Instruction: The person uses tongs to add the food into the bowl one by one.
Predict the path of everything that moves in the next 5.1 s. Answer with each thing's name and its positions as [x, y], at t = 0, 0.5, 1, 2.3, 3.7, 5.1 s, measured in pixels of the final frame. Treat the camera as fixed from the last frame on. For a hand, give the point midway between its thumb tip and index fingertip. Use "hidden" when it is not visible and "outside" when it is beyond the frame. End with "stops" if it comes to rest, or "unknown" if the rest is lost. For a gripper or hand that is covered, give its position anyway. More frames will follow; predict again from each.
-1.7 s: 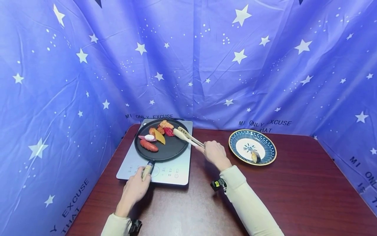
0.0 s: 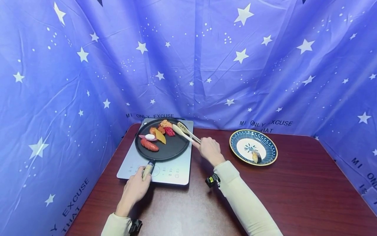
cream-tipped kitchen tongs: [188, 134] [192, 130] [214, 130] [275, 152] [271, 157] [275, 160]
right hand: [202, 146] [208, 143] [231, 143] [294, 167] [291, 169] [297, 173]

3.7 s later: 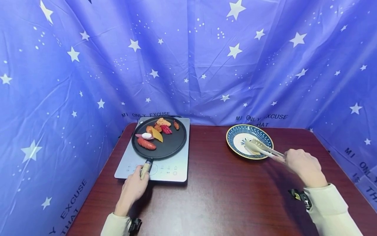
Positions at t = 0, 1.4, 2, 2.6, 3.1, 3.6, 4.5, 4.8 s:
cream-tipped kitchen tongs: [266, 151] [271, 154] [264, 150] [261, 148] [261, 145] [262, 144] [252, 140] [255, 143]
gray and cream seafood piece: [253, 149] [253, 149] [247, 146] [244, 143] [242, 136] [242, 136] [234, 134] [237, 137]
right hand: [286, 162] [292, 166] [288, 165] [282, 163] [283, 161] [284, 161] [275, 156] [276, 157]

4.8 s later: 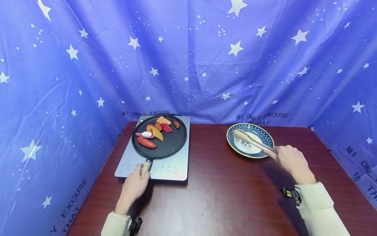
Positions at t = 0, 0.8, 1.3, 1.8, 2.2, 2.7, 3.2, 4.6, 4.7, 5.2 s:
cream-tipped kitchen tongs: [256, 142] [244, 133] [219, 130] [197, 133] [195, 135] [194, 135] [190, 135] [181, 135] [181, 134] [189, 137]
gray and cream seafood piece: [237, 136] [223, 126] [198, 124] [178, 130] [177, 133] [177, 133] [174, 132] [167, 134] stops
right hand: [276, 156] [266, 147] [241, 143] [220, 145] [214, 146] [212, 146] [207, 146] [199, 146] [199, 146] [210, 150]

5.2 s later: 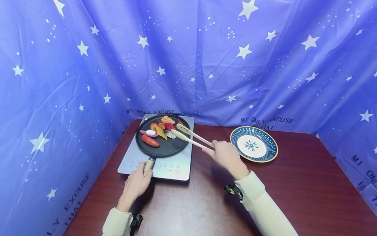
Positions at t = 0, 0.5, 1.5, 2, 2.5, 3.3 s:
cream-tipped kitchen tongs: [193, 138] [219, 143] [263, 153] [269, 156] [271, 160] [271, 160]
right hand: [215, 151] [240, 157] [283, 170] [291, 175] [289, 181] [288, 182]

